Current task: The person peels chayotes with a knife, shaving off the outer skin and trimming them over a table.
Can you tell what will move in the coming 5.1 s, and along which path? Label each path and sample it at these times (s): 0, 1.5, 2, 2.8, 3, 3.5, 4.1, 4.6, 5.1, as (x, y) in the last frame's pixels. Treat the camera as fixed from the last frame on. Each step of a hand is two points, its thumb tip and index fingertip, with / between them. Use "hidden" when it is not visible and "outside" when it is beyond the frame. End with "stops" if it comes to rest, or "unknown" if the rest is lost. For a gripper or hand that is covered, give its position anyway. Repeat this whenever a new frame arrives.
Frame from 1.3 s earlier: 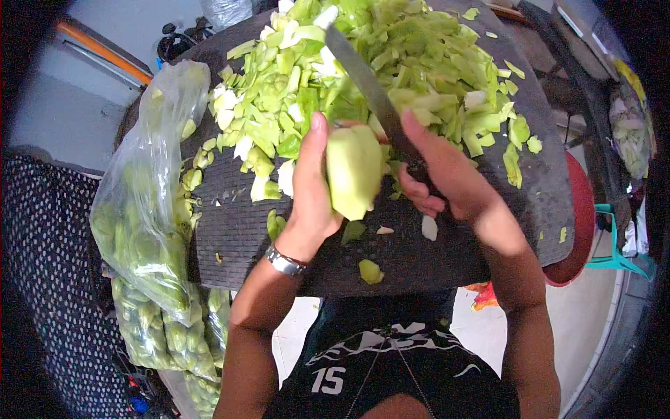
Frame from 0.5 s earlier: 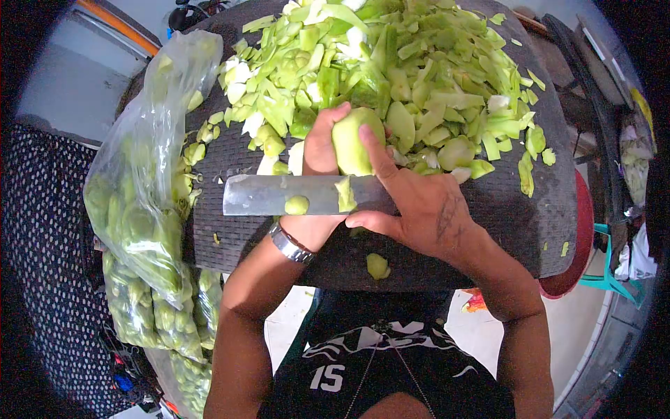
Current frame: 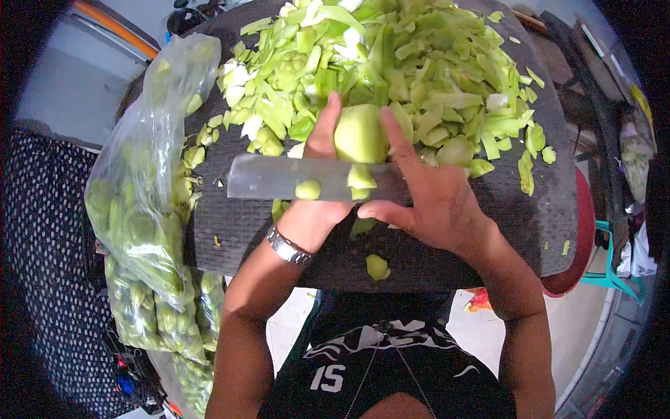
kitchen knife with black handle: (325, 180) (362, 100) (352, 126) (332, 158) (347, 104) (338, 146) (329, 192) (326, 200) (336, 167)
peeled pale green chayote: (360, 136) (373, 161) (374, 162) (370, 136) (375, 154) (354, 122) (355, 140) (353, 142) (371, 146)
left hand: (339, 95)/(379, 110) (342, 107)/(381, 107) (392, 169)/(396, 128) (404, 187)/(365, 120) (414, 184)/(390, 116) (317, 96)/(356, 89) (330, 103)/(363, 102) (332, 101)/(363, 104) (347, 108)/(380, 110)
right hand: (367, 210)/(392, 109) (399, 146)/(403, 133) (400, 166)/(420, 103) (393, 196)/(403, 107) (402, 175)/(409, 104) (379, 192)/(408, 96) (369, 224)/(382, 124) (370, 227)/(379, 128) (381, 206)/(397, 113)

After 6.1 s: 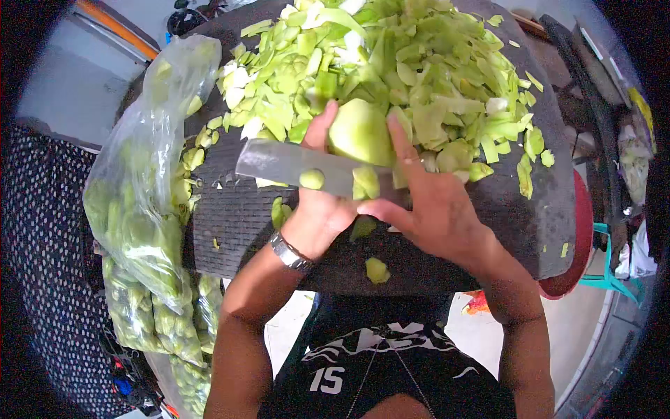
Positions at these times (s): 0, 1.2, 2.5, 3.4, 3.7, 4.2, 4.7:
kitchen knife with black handle: (330, 174) (346, 110) (326, 194) (325, 189) (327, 192) (406, 85) (327, 190)
peeled pale green chayote: (360, 136) (365, 155) (364, 140) stops
left hand: (321, 110)/(366, 107) (332, 121)/(350, 113) (333, 104)/(368, 106) (321, 106)/(360, 112) (328, 107)/(360, 117) (330, 95)/(377, 116) (340, 94)/(373, 109)
right hand: (370, 204)/(404, 115) (384, 163)/(390, 132) (369, 221)/(393, 115) (365, 222)/(396, 123) (369, 223)/(397, 122) (426, 136)/(457, 79) (368, 222)/(395, 118)

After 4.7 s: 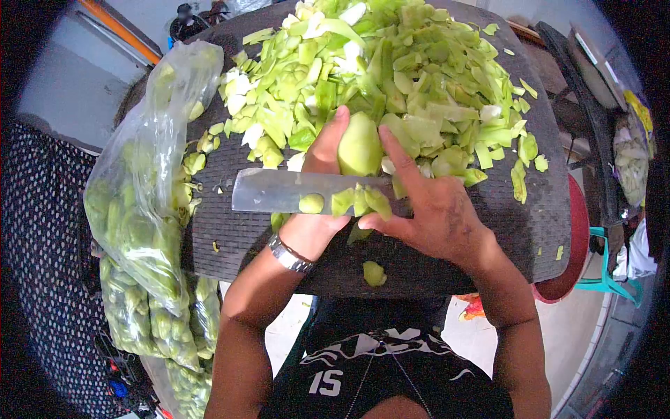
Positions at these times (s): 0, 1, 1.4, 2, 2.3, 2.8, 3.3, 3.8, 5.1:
kitchen knife with black handle: (327, 194) (386, 100) (339, 164) (341, 163) (352, 144) (389, 99) (387, 78) (396, 78) (400, 120)
peeled pale green chayote: (359, 147) (375, 159) (375, 153) (377, 154) (379, 166) (376, 152) (348, 102) (337, 107) (332, 147)
left hand: (340, 103)/(371, 117) (350, 115)/(388, 132) (349, 124)/(376, 127) (355, 125)/(376, 121) (360, 118)/(368, 123) (366, 100)/(395, 130) (338, 67)/(364, 89) (339, 63)/(358, 79) (312, 99)/(346, 116)
right hand: (366, 225)/(391, 125) (411, 160)/(432, 113) (380, 201)/(402, 124) (385, 198)/(406, 124) (398, 186)/(408, 141) (423, 125)/(435, 119) (422, 92)/(431, 93) (422, 91)/(432, 99) (445, 140)/(401, 173)

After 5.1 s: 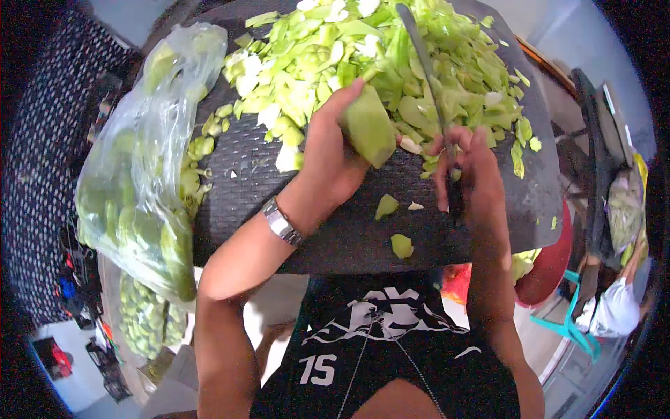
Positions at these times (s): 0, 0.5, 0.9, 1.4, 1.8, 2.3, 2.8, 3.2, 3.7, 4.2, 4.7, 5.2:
kitchen knife with black handle: (437, 105) (423, 108) (393, 70) (412, 114) (412, 98) (415, 92) (435, 178) (465, 190) (466, 199) (408, 186) (381, 163) (369, 148)
peeled pale green chayote: (368, 126) (376, 152) (346, 131) (324, 115) (326, 118) (339, 127) (349, 216) (293, 253) (297, 255) (373, 150) (364, 147) (362, 149)
left hand: (353, 79)/(380, 97) (367, 101)/(394, 119) (324, 89)/(358, 96) (300, 93)/(342, 101) (302, 92)/(334, 91) (325, 91)/(341, 97) (344, 175)/(368, 177) (283, 222)/(306, 215) (270, 224)/(308, 223) (344, 101)/(385, 119) (332, 108)/(373, 119) (329, 112)/(365, 119)
right hand: (478, 125)/(433, 151) (445, 142)/(451, 160) (419, 84)/(441, 116) (434, 112)/(437, 128) (435, 113)/(438, 132) (421, 105)/(415, 139) (438, 199)/(440, 186) (460, 211)/(455, 194) (464, 220)/(455, 202) (415, 230)/(401, 233) (400, 199)/(384, 194) (391, 201)/(381, 190)

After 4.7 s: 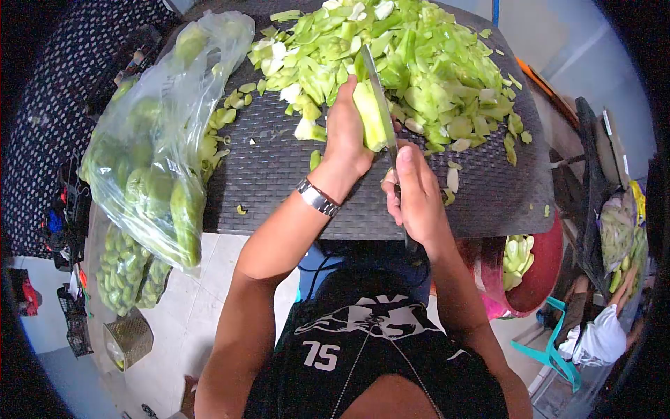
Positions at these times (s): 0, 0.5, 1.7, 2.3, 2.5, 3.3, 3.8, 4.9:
kitchen knife with black handle: (385, 120) (376, 108) (373, 92) (361, 95) (363, 92) (414, 175) (406, 167) (396, 129)
peeled pale green chayote: (372, 115) (369, 116) (385, 110) (380, 111) (381, 111) (398, 171) (397, 165) (394, 142)
left hand: (349, 80)/(381, 92) (346, 82)/(374, 91) (413, 109)/(405, 108) (402, 116)/(391, 108) (401, 113)/(392, 109) (385, 187)/(388, 155) (395, 185)/(396, 144) (410, 154)/(377, 130)
right hand: (400, 148)/(386, 153) (392, 150)/(383, 151) (398, 146)/(404, 144) (392, 149)/(401, 131) (392, 149)/(400, 138) (427, 194)/(441, 186) (422, 185)/(429, 186) (414, 179)/(422, 180)

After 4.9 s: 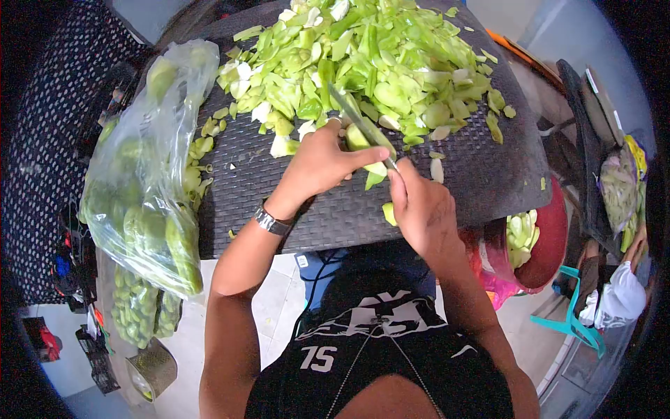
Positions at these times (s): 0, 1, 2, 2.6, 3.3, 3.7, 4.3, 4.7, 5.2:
kitchen knife with black handle: (366, 131) (415, 133) (367, 161) (361, 157) (405, 120) (427, 139) (382, 190) (382, 193) (373, 194)
peeled pale green chayote: (367, 145) (350, 142) (377, 149) (388, 151) (366, 142) (315, 118) (323, 130) (326, 135) (326, 138)
left hand: (384, 154)/(349, 135) (360, 147)/(352, 120) (384, 170)/(379, 127) (398, 190)/(386, 141) (369, 148)/(367, 129) (300, 100)/(319, 95) (297, 90)/(335, 101) (303, 97)/(337, 104) (305, 98)/(343, 107)
right hand: (393, 179)/(401, 178) (415, 175)/(415, 176) (385, 192)/(412, 127) (380, 183)/(402, 132) (426, 132)/(424, 137) (427, 140)/(409, 146) (392, 218)/(392, 176) (392, 218)/(396, 174) (380, 222)/(383, 182)

